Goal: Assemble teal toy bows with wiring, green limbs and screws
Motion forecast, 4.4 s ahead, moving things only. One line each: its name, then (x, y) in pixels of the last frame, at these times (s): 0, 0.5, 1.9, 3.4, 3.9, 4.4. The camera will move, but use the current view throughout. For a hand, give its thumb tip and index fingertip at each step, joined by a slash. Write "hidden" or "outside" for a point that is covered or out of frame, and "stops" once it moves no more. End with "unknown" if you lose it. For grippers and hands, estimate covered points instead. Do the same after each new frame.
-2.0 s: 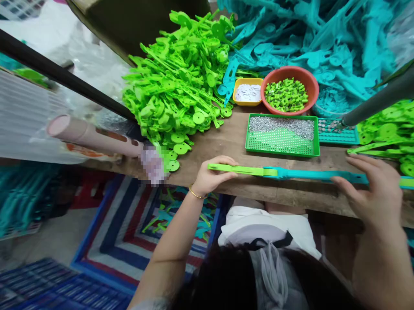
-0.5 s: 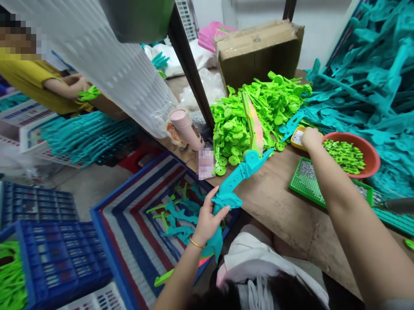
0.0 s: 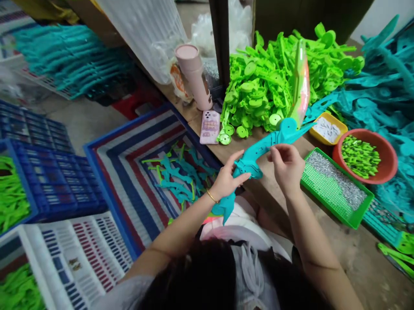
assembled teal toy bow with green limbs: (245, 168) (248, 172) (181, 180) hidden hidden hidden
teal bow shell with red wiring: hidden hidden hidden outside outside (343, 212)
left hand: (250, 175)/(242, 151) (253, 181)/(246, 159) (211, 180)/(209, 178) outside unknown
right hand: (271, 149)/(272, 149) (269, 154)/(269, 155) (259, 200)/(269, 185) outside unknown

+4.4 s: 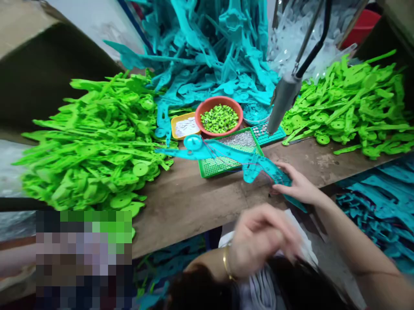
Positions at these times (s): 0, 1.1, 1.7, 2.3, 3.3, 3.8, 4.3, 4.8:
teal bow shell with red wiring: (249, 162) (217, 141) (216, 138) (217, 139) (225, 139) (210, 146) (206, 177) (232, 184)
left hand: (271, 227)/(277, 231) (248, 163)/(241, 160) (250, 163)/(242, 162) (247, 165)/(242, 161) (251, 166)/(247, 163) (244, 176)/(239, 173) (235, 212)/(233, 209) (259, 197)/(258, 194)
right hand: (274, 185)/(273, 163) (246, 162)/(243, 163) (259, 135)/(257, 136) (243, 166)/(239, 165) (251, 168)/(246, 166) (236, 174)/(240, 163) (237, 184)/(232, 181) (263, 204)/(258, 192)

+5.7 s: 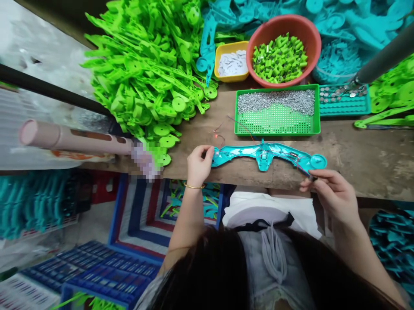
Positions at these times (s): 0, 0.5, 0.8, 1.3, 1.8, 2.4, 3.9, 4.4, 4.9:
teal bow shell with red wiring: (263, 154) (264, 153) (264, 153) (264, 153) (264, 153) (264, 153) (293, 157) (372, 194) outside
left hand: (212, 148)/(214, 150) (209, 136)/(209, 133) (216, 135)/(217, 134) (195, 142)/(195, 142) (199, 142)/(200, 140) (206, 142)/(206, 142) unknown
right hand: (315, 184)/(311, 173) (313, 177)/(309, 169) (310, 176)/(306, 170) (312, 173)/(307, 169) (300, 160)/(297, 156) (296, 160)/(291, 156) (331, 184)/(350, 156) outside outside

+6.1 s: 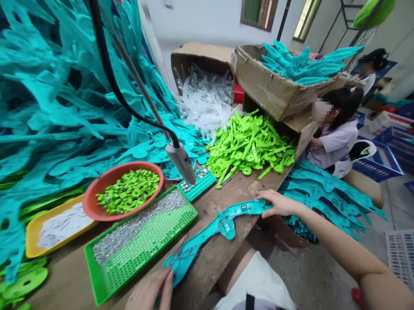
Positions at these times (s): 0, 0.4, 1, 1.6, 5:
shallow open cardboard box: (285, 84) (290, 74) (299, 56) (244, 107) (234, 143)
bunch of teal bow shells: (304, 64) (315, 58) (337, 45) (268, 84) (401, 194)

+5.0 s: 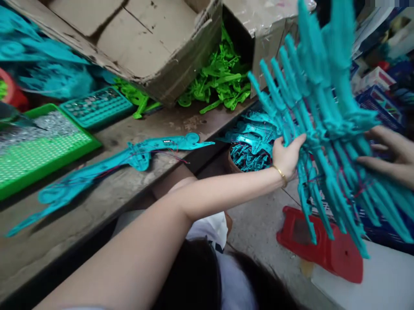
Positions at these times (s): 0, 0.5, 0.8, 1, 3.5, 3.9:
teal bow shell with red wiring: (137, 155) (137, 155) (137, 155) (137, 155) (144, 165) (149, 181)
shallow open cardboard box: (136, 43) (136, 43) (136, 43) (136, 43) outside outside
bunch of teal bow shells: (323, 133) (280, 142) (272, 138) (272, 138) (270, 143) (270, 143)
right hand: (347, 160)/(350, 133) (301, 144)/(289, 127) (292, 140)/(282, 124) (288, 140)/(284, 124) outside (59, 196)/(49, 163)

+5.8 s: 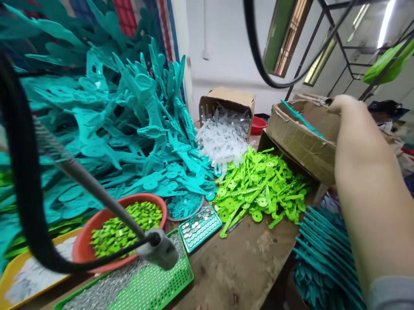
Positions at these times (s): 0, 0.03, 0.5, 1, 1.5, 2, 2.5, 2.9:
teal bow shell: hidden hidden hidden (374, 244) outside outside outside (370, 268)

